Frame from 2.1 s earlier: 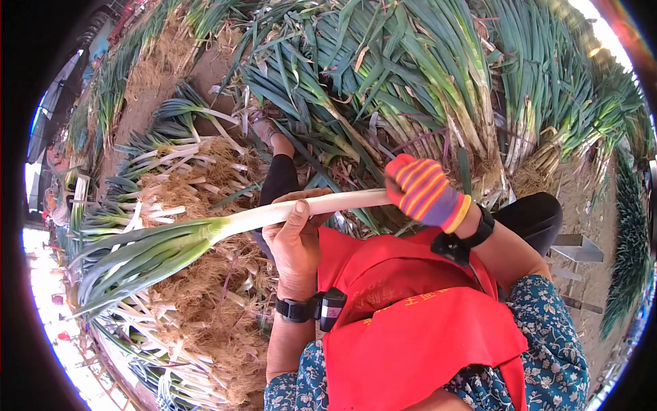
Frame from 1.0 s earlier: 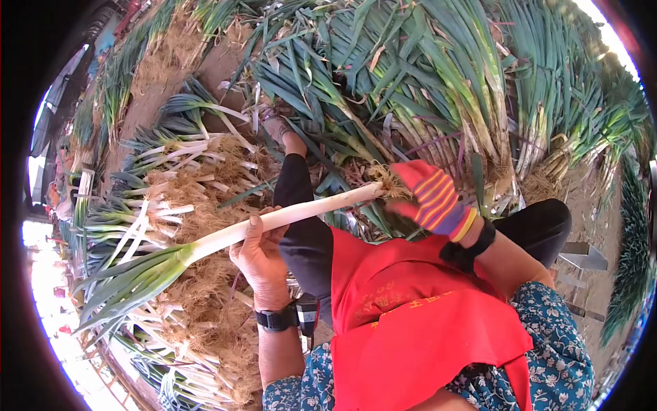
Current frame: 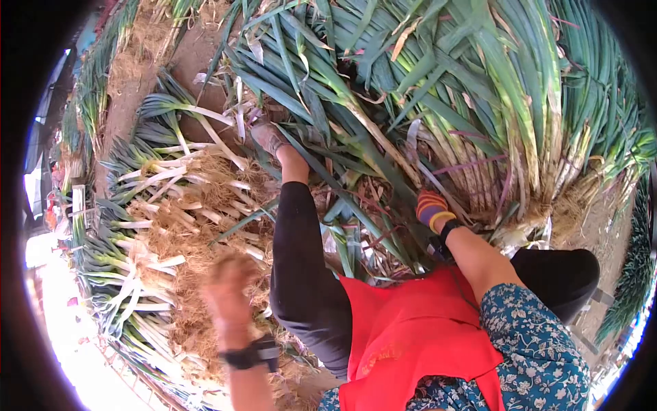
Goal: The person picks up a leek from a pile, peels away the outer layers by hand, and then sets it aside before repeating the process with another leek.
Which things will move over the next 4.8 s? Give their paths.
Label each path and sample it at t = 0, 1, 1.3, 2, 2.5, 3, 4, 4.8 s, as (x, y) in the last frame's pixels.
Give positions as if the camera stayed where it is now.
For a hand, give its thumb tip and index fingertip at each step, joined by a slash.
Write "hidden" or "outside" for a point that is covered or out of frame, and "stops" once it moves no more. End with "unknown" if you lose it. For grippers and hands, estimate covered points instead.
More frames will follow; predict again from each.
thick leek with long leaves: (368, 151) (416, 184) (389, 188) (288, 280) (303, 332) (254, 352) (286, 374) (270, 394)
left hand: (240, 261)/(240, 253) (452, 250)/(427, 208) (414, 254)/(407, 219) outside/(367, 385) (348, 408)/(368, 375) outside/(259, 398) outside outside
right hand: (417, 207)/(424, 191) (468, 302)/(471, 276) (477, 325)/(482, 290) (476, 323)/(496, 276) outside/(546, 380) (509, 257)/(518, 241) (535, 243)/(541, 233) (456, 362)/(462, 346)

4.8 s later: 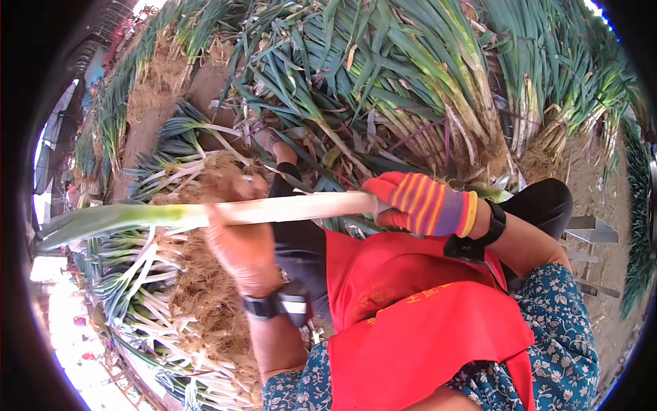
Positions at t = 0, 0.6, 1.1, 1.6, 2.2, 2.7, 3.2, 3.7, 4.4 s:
thick leek with long leaves: (231, 213) (194, 232) (242, 210) (234, 228) (254, 216) (252, 227) (263, 235) (250, 229) (246, 226)
left hand: (192, 205)/(208, 178) (180, 220)/(181, 209) (233, 203)/(236, 195) (235, 219)/(239, 210) (256, 218)/(269, 170) (226, 230)/(255, 188) (233, 251)/(269, 192) (209, 245)/(243, 190) (191, 229)/(226, 218)
right hand: (386, 217)/(376, 185) (449, 182)/(449, 164) (359, 232)/(355, 209) (422, 187)/(421, 183) (369, 224)/(357, 180) (372, 210)/(376, 202) (376, 200)/(383, 198) (356, 219)/(347, 194) (412, 200)/(402, 169)

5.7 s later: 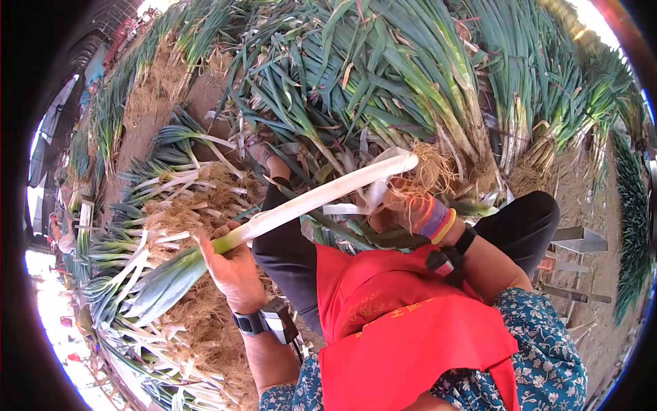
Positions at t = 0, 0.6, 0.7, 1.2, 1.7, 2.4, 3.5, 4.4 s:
thick leek with long leaves: (257, 226) (251, 237) (252, 238) (235, 243) (252, 241) (240, 234) (109, 252) hidden
slender leek with green leaves: (313, 137) (313, 137) (313, 137) (313, 137) (313, 137) (313, 137) (313, 137) (318, 121)
left hand: (195, 234)/(210, 232) (186, 242)/(201, 240) (186, 242)/(202, 242) (175, 252)/(190, 250) (195, 246)/(215, 242) (220, 225)/(237, 211) (156, 265)/(149, 258) (321, 159)/(323, 159)
right hand: (386, 199)/(378, 193) (414, 181)/(407, 154) (405, 182)/(390, 156) (459, 176)/(459, 162) (407, 189)/(409, 178) (310, 230)/(295, 211) (285, 240)/(276, 219) (367, 185)/(370, 181)

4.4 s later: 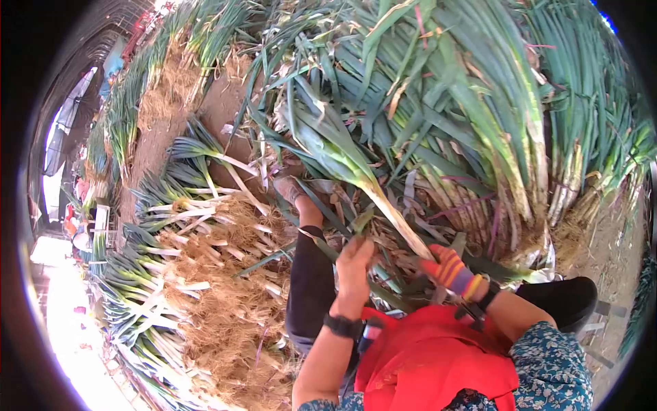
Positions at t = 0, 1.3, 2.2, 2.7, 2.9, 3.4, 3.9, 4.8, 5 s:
slender leek with green leaves: (361, 177) (301, 297) (327, 253) (305, 236) (308, 282) (268, 294) (300, 356) (325, 352) (349, 366)
left hand: (368, 244)/(368, 237) (331, 356)/(305, 326) (296, 324)/(323, 293) (412, 353)/(408, 328) (385, 393)/(392, 360) (431, 351)/(430, 348) (352, 388)/(341, 361) (335, 381)/(343, 356) (355, 396)/(370, 370)
right hand: (418, 270)/(421, 260) (423, 345)/(418, 320) (449, 340)/(450, 320) (452, 343)/(455, 320) (444, 358)/(444, 338) (435, 375)/(443, 347) (429, 358)/(427, 354) (434, 394)/(433, 398) (416, 380)/(423, 381)

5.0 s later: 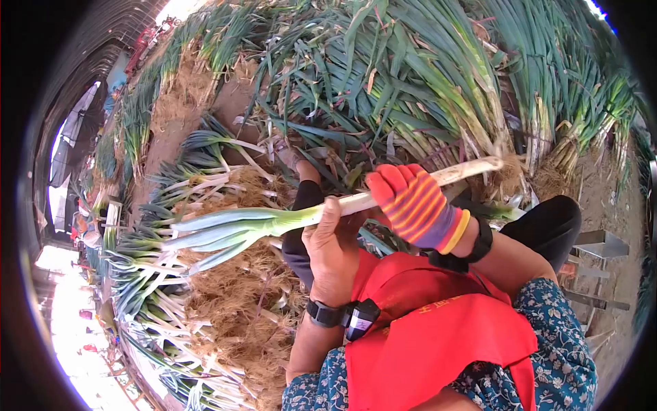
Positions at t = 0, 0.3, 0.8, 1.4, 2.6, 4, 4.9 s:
slender leek with green leaves: (323, 212) (305, 228) (299, 237) (285, 232) (297, 234) (280, 236) (295, 233)
left hand: (321, 200)/(335, 189) (309, 217)/(332, 213) (306, 235)/(305, 224) (269, 234)/(271, 225) (326, 222)/(329, 214) (300, 225)/(299, 215) (322, 223)/(327, 214)
right hand: (377, 211)/(373, 186) (386, 228)/(384, 216) (417, 168)/(421, 167) (415, 202)/(412, 173) (380, 221)/(377, 208) (469, 230)/(474, 223) (398, 222)/(396, 195)

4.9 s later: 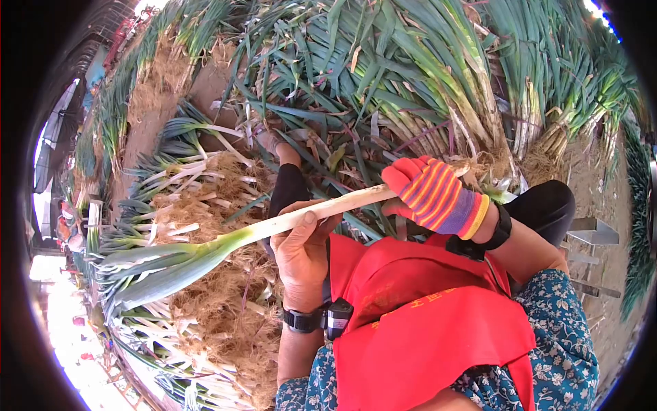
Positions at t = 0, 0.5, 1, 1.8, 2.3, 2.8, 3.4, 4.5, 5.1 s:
slender leek with green leaves: (277, 225) (265, 238) (273, 236) (262, 231) (239, 230) (155, 268) hidden hidden hidden
left hand: (307, 212)/(313, 202) (315, 229)/(318, 213) (333, 226)/(331, 215) (307, 223)/(303, 211) (262, 218)/(267, 213) (155, 266)/(161, 258) (344, 174)/(345, 174) (470, 65)/(467, 65) (501, 165)/(501, 147)
right hand: (391, 209)/(390, 178) (389, 216)/(386, 204) (359, 198)/(365, 192) (405, 177)/(414, 176) (421, 185)/(432, 159) (426, 216)/(424, 207) (448, 165)/(449, 152) (499, 178)/(507, 163) (508, 184)/(507, 162)

